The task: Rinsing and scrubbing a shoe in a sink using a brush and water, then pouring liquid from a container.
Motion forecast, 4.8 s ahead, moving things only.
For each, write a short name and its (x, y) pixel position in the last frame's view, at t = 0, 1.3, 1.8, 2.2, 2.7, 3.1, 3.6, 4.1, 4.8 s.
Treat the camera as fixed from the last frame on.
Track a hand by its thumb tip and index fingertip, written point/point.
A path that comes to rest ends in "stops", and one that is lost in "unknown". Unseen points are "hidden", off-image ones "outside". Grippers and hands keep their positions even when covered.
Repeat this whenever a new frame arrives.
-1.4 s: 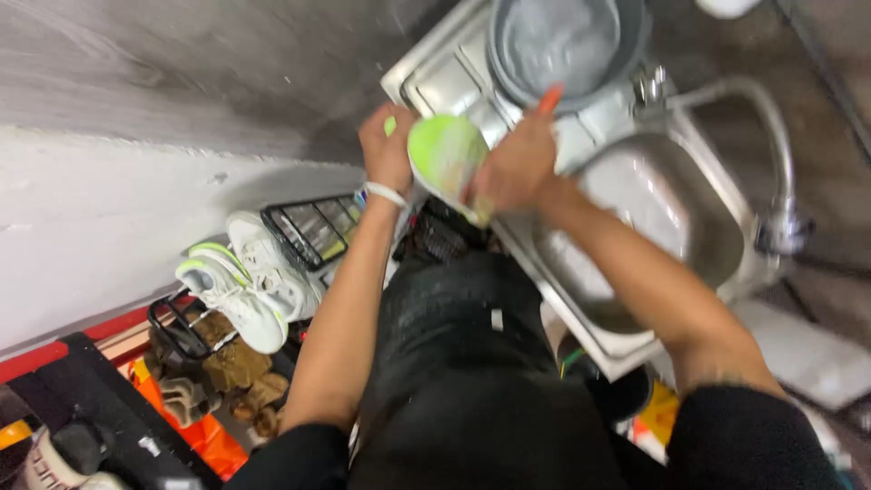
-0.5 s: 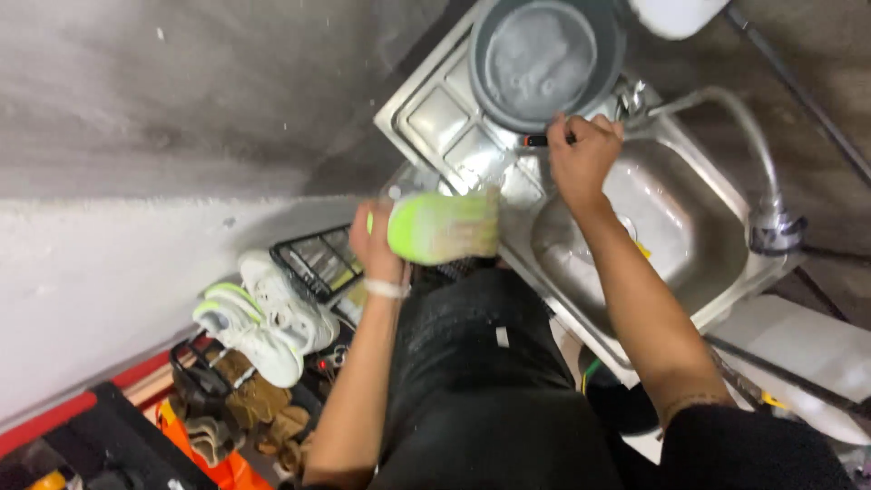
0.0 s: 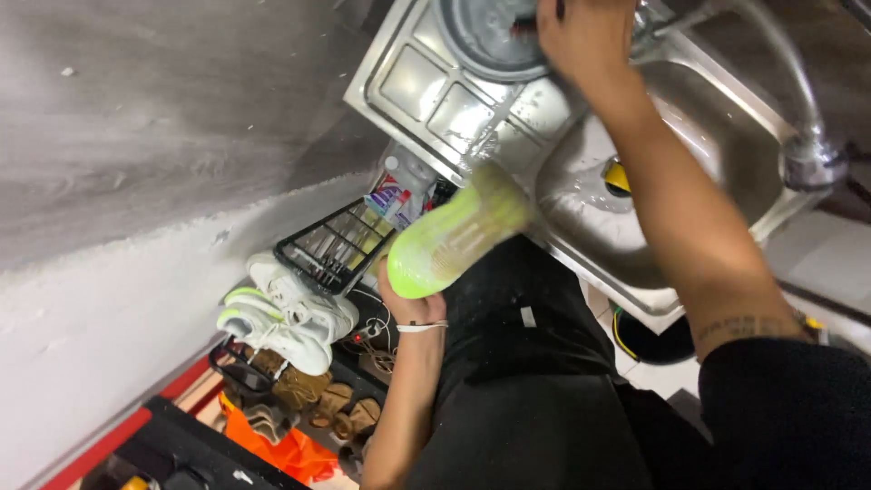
white sneaker with neon green sole: (456, 234) (459, 217) (465, 217) (466, 220) (466, 245) (444, 259) (510, 231) (671, 177) (695, 173)
orange and black scrub brush: hidden (484, 234) (524, 196) (524, 193) (616, 58) (672, 89) (738, 125) (812, 234) (761, 283)
left hand: (391, 250)/(403, 251) (414, 252)/(415, 267) (408, 249)/(412, 269) (408, 252)/(413, 273) (396, 267)/(399, 286) (378, 280)/(380, 293) (442, 213)/(443, 223) (635, 132)/(635, 139) (672, 123)/(678, 130)

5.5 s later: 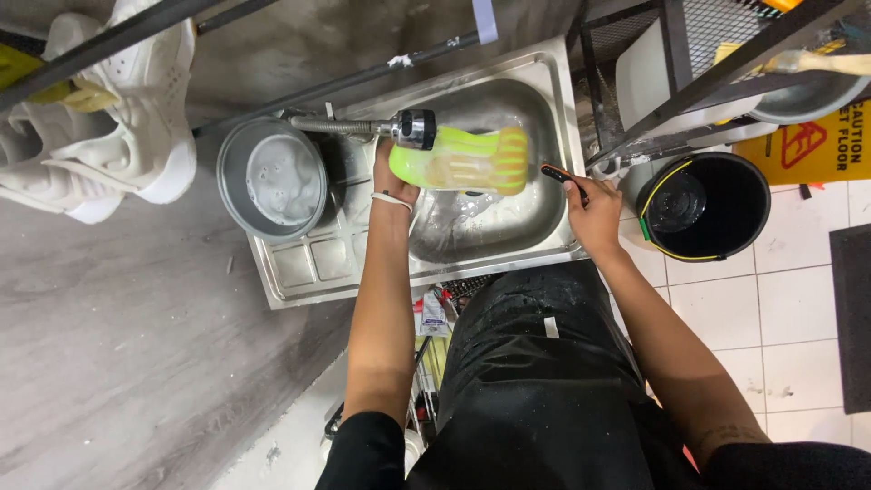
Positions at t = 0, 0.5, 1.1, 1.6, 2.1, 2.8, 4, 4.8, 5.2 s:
white sneaker with neon green sole: (460, 159) (468, 158) (455, 138) (461, 134) (415, 152) (313, 286) (257, 294) (274, 286) (269, 298)
orange and black scrub brush: (563, 178) (563, 179) (561, 176) (559, 178) (562, 175) (421, 201) (266, 234) (320, 209) (283, 246)
left hand: (404, 137)/(411, 130) (431, 122)/(438, 128) (396, 113)/(402, 110) (390, 121)/(397, 113) (343, 151)/(358, 145) (253, 299)/(253, 316) (203, 290)/(220, 279) (239, 278)/(251, 270) (233, 284)/(250, 279)
right hand: (568, 179)/(569, 179) (566, 182)/(570, 181) (567, 180)/(569, 181) (569, 180)/(571, 184) (572, 178)/(573, 183) (424, 213)/(430, 210) (255, 222)/(264, 225) (305, 206)/(293, 172) (254, 229)/(267, 225)

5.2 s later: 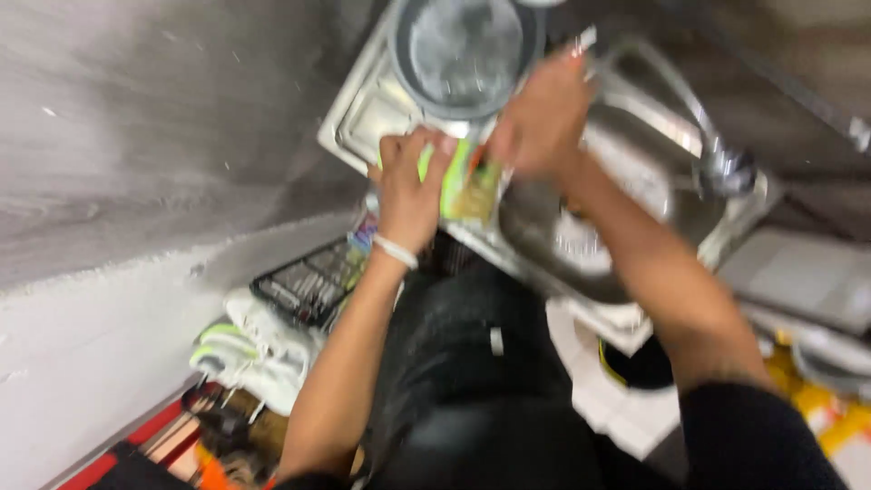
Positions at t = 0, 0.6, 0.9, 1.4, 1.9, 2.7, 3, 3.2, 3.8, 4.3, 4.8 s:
white sneaker with neon green sole: (463, 182) (458, 174) (448, 158) (442, 183) (477, 185) (487, 208) (491, 206) (491, 194) (494, 196) (460, 192) (460, 183)
orange and black scrub brush: (501, 136) (491, 154) (483, 127) (466, 192) (482, 197) (507, 188) (509, 190) (500, 202) (489, 224) (462, 206) (494, 177)
left hand: (451, 137)/(451, 140) (440, 129)/(441, 135) (427, 126)/(424, 135) (413, 140)/(419, 145) (422, 172)/(453, 164) (430, 193)/(457, 175) (431, 187)/(456, 175) (434, 182)/(461, 169) (458, 180)/(470, 167) (453, 163)/(452, 151) (456, 145)/(452, 139)
right hand: (494, 91)/(512, 101) (476, 154)/(502, 166) (487, 117)/(511, 135) (480, 161)/(495, 178) (506, 178)/(503, 205) (517, 172)/(512, 198) (517, 179)/(517, 202) (511, 190)/(513, 212) (521, 207)/(526, 228) (480, 175)/(495, 183) (485, 169)/(504, 188)

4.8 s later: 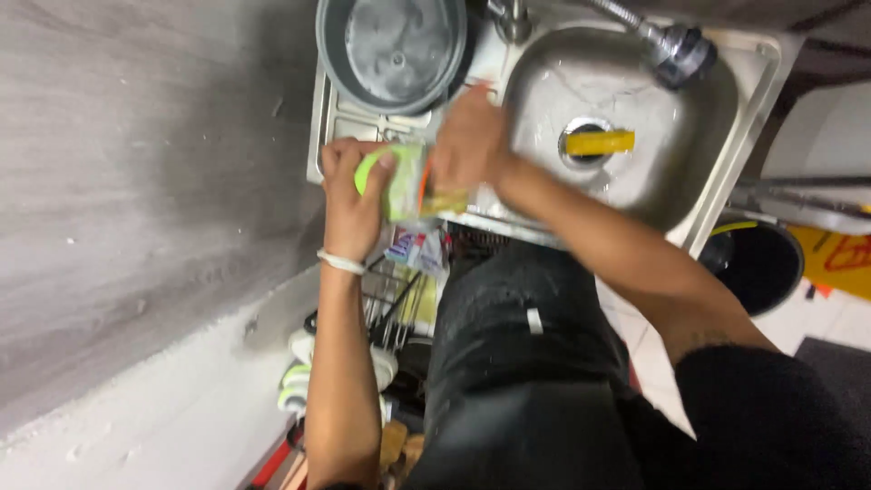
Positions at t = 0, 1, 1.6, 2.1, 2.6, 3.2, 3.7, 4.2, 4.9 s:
white sneaker with neon green sole: (406, 182) (674, 107) (654, 124) (656, 126) (645, 114) (446, 198) (441, 184) (457, 184) (442, 191)
orange and black scrub brush: (442, 163) (733, 232) (761, 211) (723, 209) (704, 202) (483, 178) (484, 187) (480, 140) (478, 191)
left hand: (384, 150)/(384, 145) (642, 49)/(649, 58) (641, 67)/(629, 81) (616, 62)/(613, 73) (619, 50)/(624, 47) (407, 168)/(418, 164) (422, 150)/(426, 143) (433, 156)/(437, 148) (400, 158)/(411, 151)
right hand: (430, 159)/(456, 170) (769, 230)/(728, 258) (791, 222)/(748, 236) (751, 219)/(716, 232) (715, 206)/(702, 216) (498, 153)/(512, 172) (481, 157)/(498, 164) (479, 148)/(496, 150) (467, 176)/(508, 175)

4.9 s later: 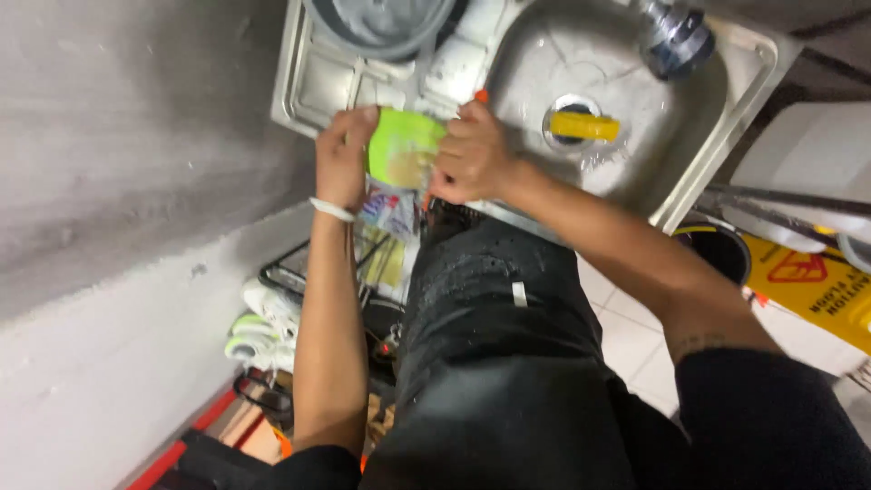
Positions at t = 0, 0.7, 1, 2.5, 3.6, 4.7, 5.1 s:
white sneaker with neon green sole: (408, 150) (675, 67) (713, 83) (396, 136) (411, 134) (439, 126) (443, 122)
orange and black scrub brush: (449, 157) (715, 212) (725, 213) (630, 84) (554, 112) (582, 106) (589, 112)
left hand: (366, 104)/(381, 99) outside outside (194, 164)/(209, 146) (218, 169)/(259, 154) (249, 161)/(288, 146) (251, 160)/(292, 143)
right hand: (440, 138)/(483, 143) (739, 206)/(708, 222) (742, 220)/(714, 228) (637, 103)/(632, 92) (510, 137)/(541, 93) (524, 151)/(562, 94) (526, 147)/(564, 88)

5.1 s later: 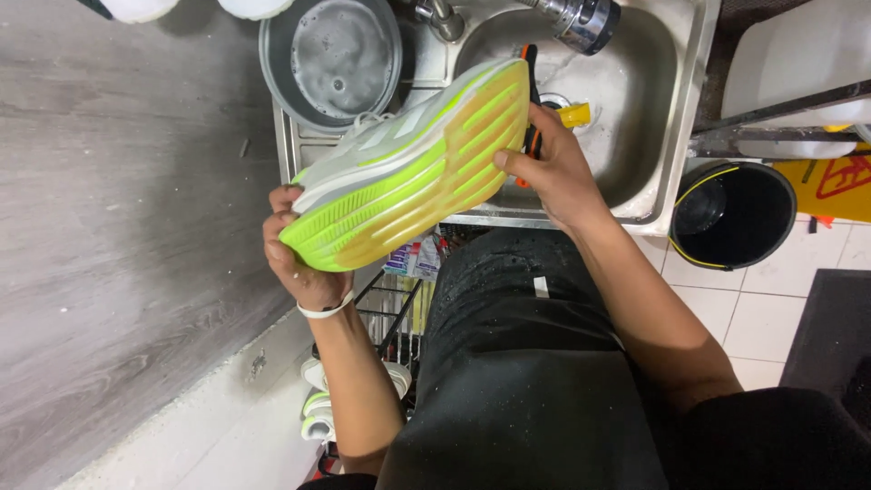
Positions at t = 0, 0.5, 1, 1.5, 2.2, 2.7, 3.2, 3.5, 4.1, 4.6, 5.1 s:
white sneaker with neon green sole: (411, 166) (418, 168) (397, 207) (406, 208) (467, 207) (451, 188) (425, 191) (406, 198) (408, 217) (411, 203) (411, 205)
orange and black scrub brush: (531, 116) (538, 123) (546, 32) (583, 82) (521, 86) (480, 89) (541, 136) (553, 193) (541, 226) (540, 190) (540, 190)
left hand: (267, 246)/(296, 224) (343, 229)/(300, 188) (288, 300)/(249, 263) (317, 306)/(267, 273) (478, 323)/(486, 296) (428, 221)/(433, 228) (398, 216)/(395, 226) (387, 220)/(375, 224) (392, 225)/(394, 226) stops
right hand: (488, 162)/(505, 104) (504, 142)/(505, 119) (557, 49)/(566, 58) (585, 91)/(575, 68) (506, 123)/(469, 131) (490, 130)/(470, 119) (535, 163)/(533, 157) (524, 205)/(537, 205) (502, 238)/(522, 236) (557, 163)/(556, 163) (595, 112)/(594, 124)

